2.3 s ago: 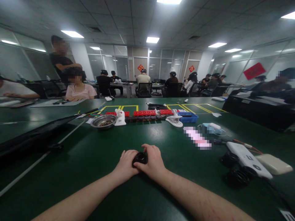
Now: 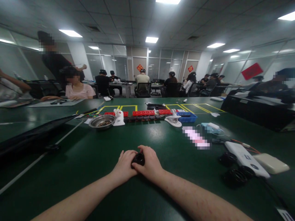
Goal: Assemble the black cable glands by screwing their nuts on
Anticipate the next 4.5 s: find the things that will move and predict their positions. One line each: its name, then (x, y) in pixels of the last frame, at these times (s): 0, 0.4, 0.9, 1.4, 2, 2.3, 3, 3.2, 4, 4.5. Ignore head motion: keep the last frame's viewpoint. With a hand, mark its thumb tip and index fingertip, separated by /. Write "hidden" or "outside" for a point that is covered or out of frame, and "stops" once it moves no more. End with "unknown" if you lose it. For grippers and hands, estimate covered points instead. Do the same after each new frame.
right hand: (135, 165)/(137, 149) (140, 166)/(138, 146) (139, 163)/(137, 148) (137, 166)/(137, 149) (138, 167)/(137, 148) (140, 167)/(137, 149) (139, 165)/(139, 149) (141, 165)/(137, 149) (141, 162)/(139, 149) (141, 162)/(140, 149)

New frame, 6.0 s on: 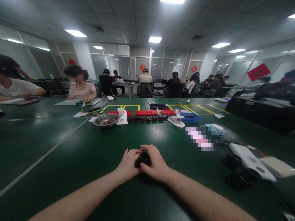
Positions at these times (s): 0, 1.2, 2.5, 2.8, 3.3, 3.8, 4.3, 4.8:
left hand: (144, 169)/(145, 156) (143, 169)/(145, 156) (143, 169)/(145, 156) (144, 169)/(146, 157) (144, 168)/(146, 157) (146, 167)/(145, 157) (146, 168)/(145, 157) (144, 162)/(138, 141)

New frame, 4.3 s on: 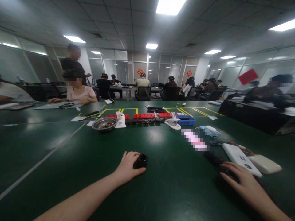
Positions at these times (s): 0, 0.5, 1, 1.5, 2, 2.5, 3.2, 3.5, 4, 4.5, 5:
black cable gland: (230, 176) (229, 171) (235, 172) (236, 173) (206, 170) (149, 137) (142, 138) stops
black cable gland: (217, 159) (217, 159) (229, 158) (212, 165) (193, 173) (127, 124) (129, 127) (137, 132) (143, 118) (143, 123) (144, 120)
left hand: (145, 168)/(144, 158) (142, 162)/(136, 142) (232, 162)/(226, 148) (220, 171)/(218, 163) (192, 176)/(187, 167) (133, 127)/(131, 125) (135, 128)/(133, 129) (136, 129)/(136, 134) (128, 124)/(129, 120) (139, 122)/(141, 123) (142, 122)/(143, 121)
right hand: (222, 173)/(220, 166) (221, 171)/(222, 167) (222, 170)/(224, 169) (224, 171)/(227, 172) (198, 169)/(200, 167) (146, 136)/(150, 136) (143, 126)/(144, 123) (134, 139)/(134, 130) (141, 124)/(145, 120) (143, 127)/(145, 122) (145, 123)/(147, 120)

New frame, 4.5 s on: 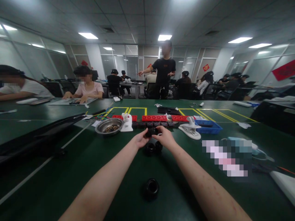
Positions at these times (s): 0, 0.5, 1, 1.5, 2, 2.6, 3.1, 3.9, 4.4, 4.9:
black cable gland: (153, 131) (155, 129) (154, 128) (154, 127) (153, 129) (157, 129) (159, 136) (158, 140) stops
left hand: (148, 128)/(150, 129) (151, 129)/(153, 128) (150, 129)/(149, 125) (152, 133)/(151, 125) (154, 137)/(152, 121) (152, 135)/(151, 120) (150, 133)/(150, 131) (151, 157)/(152, 147) (151, 157)/(152, 139) (151, 155)/(148, 137)
right hand: (153, 135)/(155, 129) (155, 131)/(157, 127) (158, 128)/(158, 126) (157, 129)/(158, 125) (154, 135)/(155, 128) (156, 133)/(157, 125) (157, 139)/(157, 132) (157, 139)/(155, 134) (162, 136)/(160, 135) (161, 147)/(162, 143)

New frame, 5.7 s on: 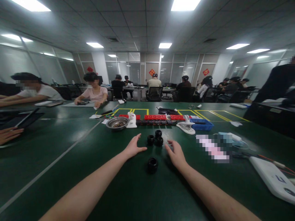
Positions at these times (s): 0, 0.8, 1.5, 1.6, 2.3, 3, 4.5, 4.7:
black cable gland: (153, 165) (152, 168) stops
left hand: (147, 149)/(142, 135) (152, 179)/(153, 168) stops
right hand: (165, 145)/(166, 142) (151, 175)/(149, 160) (151, 179)/(150, 161) (151, 178)/(151, 163) (152, 177)/(150, 161) (153, 176)/(152, 157) (153, 177)/(152, 157) (154, 178)/(151, 158)

